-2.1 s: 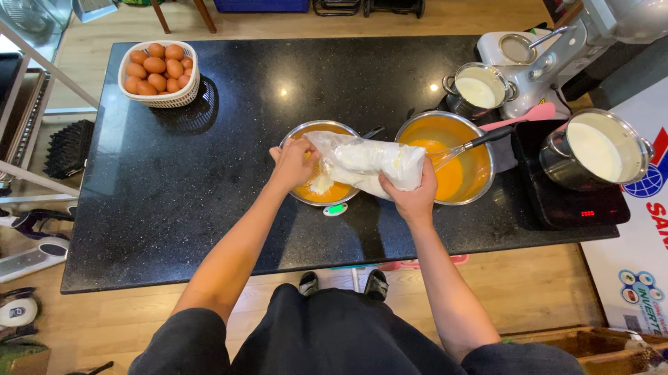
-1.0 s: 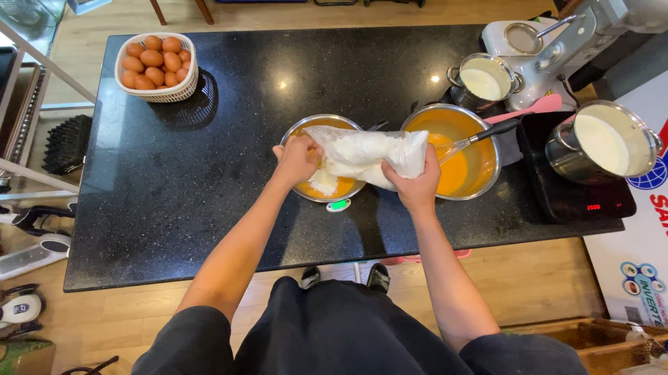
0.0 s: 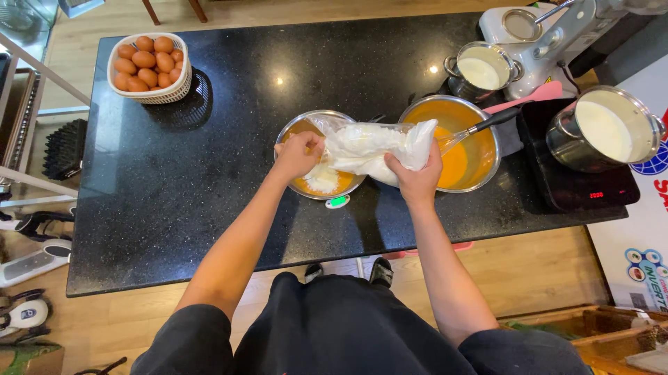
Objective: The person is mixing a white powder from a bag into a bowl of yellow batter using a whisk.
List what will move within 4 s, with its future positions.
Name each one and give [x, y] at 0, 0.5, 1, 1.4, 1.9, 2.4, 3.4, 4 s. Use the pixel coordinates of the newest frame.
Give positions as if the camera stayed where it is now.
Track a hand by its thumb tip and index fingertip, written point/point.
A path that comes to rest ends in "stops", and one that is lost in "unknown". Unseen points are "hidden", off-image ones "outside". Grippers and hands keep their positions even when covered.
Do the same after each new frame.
left hand: [322, 148]/[320, 146] [323, 153]/[321, 151] [323, 149]/[321, 146] [325, 145]/[323, 144] [326, 151]/[325, 148] [327, 142]/[325, 143] [327, 149]/[325, 146] [332, 137]/[329, 138]
right hand: [386, 155]/[409, 134] [382, 154]/[404, 134] [384, 153]/[405, 136] [389, 152]/[412, 132] [384, 153]/[407, 134] [392, 151]/[416, 130] [389, 152]/[412, 133] [405, 152]/[424, 135]

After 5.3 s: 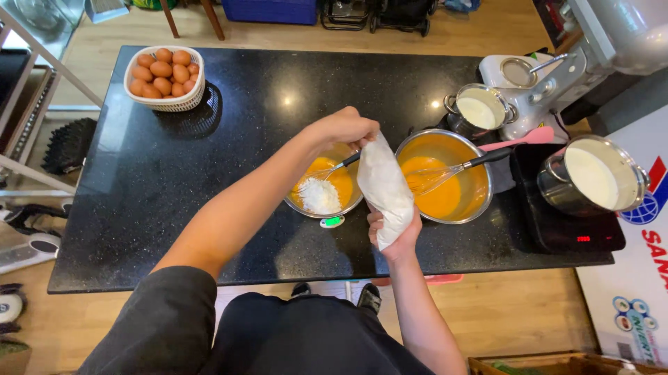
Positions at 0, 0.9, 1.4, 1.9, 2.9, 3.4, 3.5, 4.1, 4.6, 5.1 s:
clear plastic bag of white powder: [384, 187] [485, 196] [495, 200] [495, 204] [418, 187] [394, 184] [396, 183] [395, 181] [392, 180] [380, 182]
small steel bowl of yellow batter: [324, 177] [318, 171] [318, 124] [321, 104] stops
large steel bowl of yellow batter: [444, 176] [444, 176] [444, 176] [444, 176] [335, 176] [319, 179] stops
left hand: [376, 132]/[368, 142] [295, 194]/[287, 196] [300, 149]/[292, 152] [344, 163]/[339, 166] [303, 206]/[298, 200] [290, 210]/[284, 209] [289, 207]/[284, 213] [344, 245]/[339, 224] [350, 256]/[348, 247] [353, 140]/[339, 158]
right hand: [409, 199]/[385, 185] [492, 217]/[452, 190] [508, 216]/[468, 186] [516, 221]/[475, 189] [445, 199]/[414, 181] [423, 197]/[397, 183] [424, 196]/[398, 181] [423, 194]/[398, 179] [423, 193]/[398, 179] [407, 195]/[388, 177]

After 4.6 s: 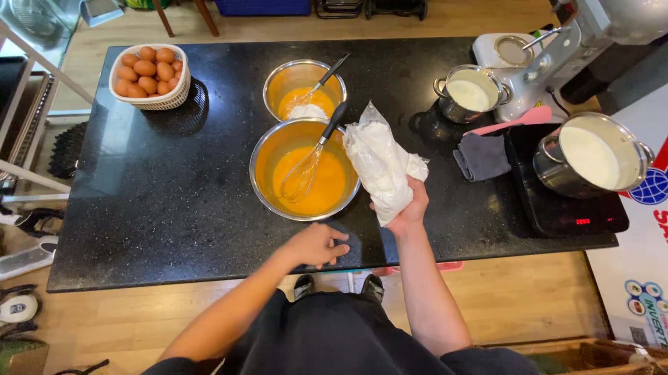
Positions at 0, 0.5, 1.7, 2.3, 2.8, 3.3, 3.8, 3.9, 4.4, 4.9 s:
clear plastic bag of white powder: [380, 165] [367, 167] [353, 163] [347, 165] stops
left hand: [342, 244]/[340, 236] [334, 126]/[323, 145] [313, 154]/[311, 155] [307, 159]/[302, 159] [306, 160]/[301, 161] [303, 158]/[301, 159] [303, 165]/[301, 163] [301, 162]/[299, 160] stops
right hand: [411, 176]/[386, 163] [395, 178]/[377, 162] [376, 176]/[384, 154] [368, 174]/[374, 156] [368, 170]/[374, 151] [366, 173]/[371, 154] [363, 173]/[369, 155] [363, 173]/[369, 155] [362, 172]/[370, 153] [366, 170]/[375, 151]

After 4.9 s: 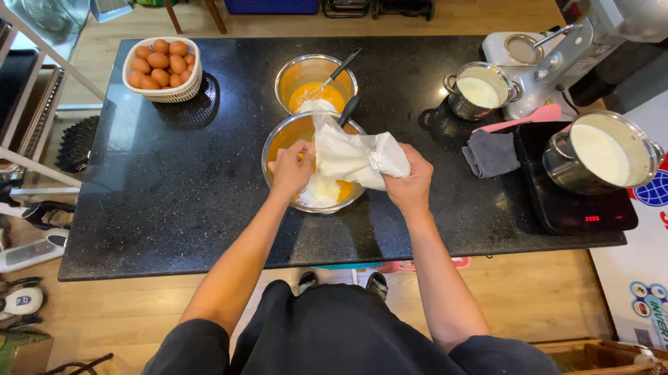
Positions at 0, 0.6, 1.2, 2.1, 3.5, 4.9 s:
right hand: [378, 163]/[387, 145] [378, 162]/[386, 144] [377, 164]/[385, 146] [383, 160]/[396, 147] [382, 160]/[394, 145] [388, 155]/[402, 144]

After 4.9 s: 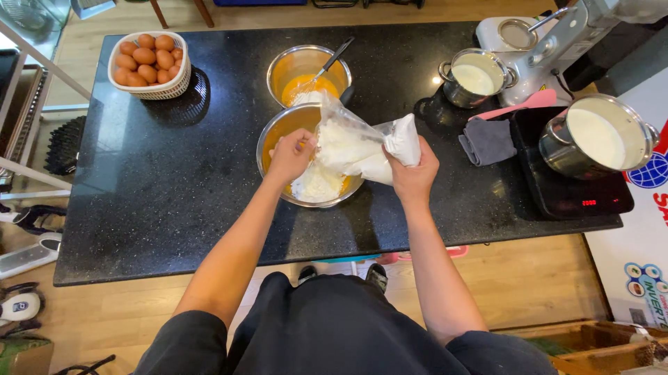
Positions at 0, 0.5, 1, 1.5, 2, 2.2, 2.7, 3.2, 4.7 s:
left hand: [316, 140]/[315, 144] [316, 138]/[314, 143] [318, 143]/[317, 144] [315, 139]/[314, 141] [316, 138]/[315, 140] [318, 140]/[317, 141] [317, 135]/[316, 139] [317, 131]/[317, 135] [318, 129]/[321, 130]
right hand: [383, 148]/[397, 136] [386, 147]/[399, 133] [383, 147]/[395, 136] [386, 145]/[399, 133] [390, 143]/[404, 132] [389, 143]/[401, 133] [391, 142]/[404, 132] [396, 141]/[407, 135] [399, 144]/[411, 137]

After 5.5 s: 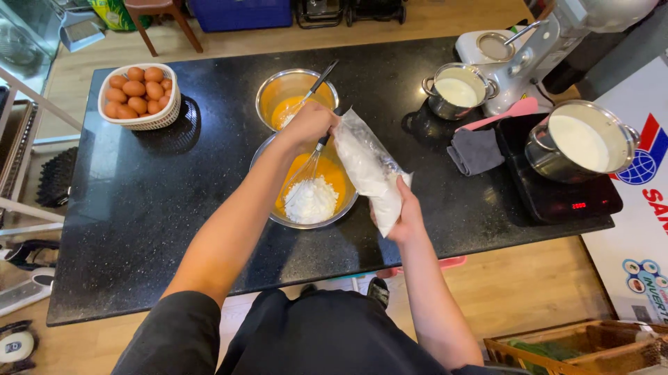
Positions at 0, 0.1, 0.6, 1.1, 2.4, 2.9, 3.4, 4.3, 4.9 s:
clear plastic bag of white powder: [369, 170] [370, 170] [382, 182] [434, 217] [450, 221] [452, 220] [442, 225] [456, 219] [456, 219]
red plastic bin lid: hidden hidden hidden hidden [415, 242] [404, 241] [404, 241] [400, 232] [432, 218]
left hand: [336, 121]/[338, 127] [339, 118]/[339, 124] [374, 116]/[367, 134] [438, 174]/[407, 189] [414, 226]/[411, 235] [414, 221]/[410, 231] [425, 279]/[425, 284] [359, 261]/[364, 264] [368, 247]/[373, 251]
right hand: [398, 175]/[376, 179] [400, 178]/[374, 181] [404, 187]/[369, 187] [451, 228]/[418, 221] [422, 232]/[419, 228] [420, 230]/[418, 223] [423, 228]/[424, 231] [394, 238]/[394, 238] [433, 218]/[437, 219]

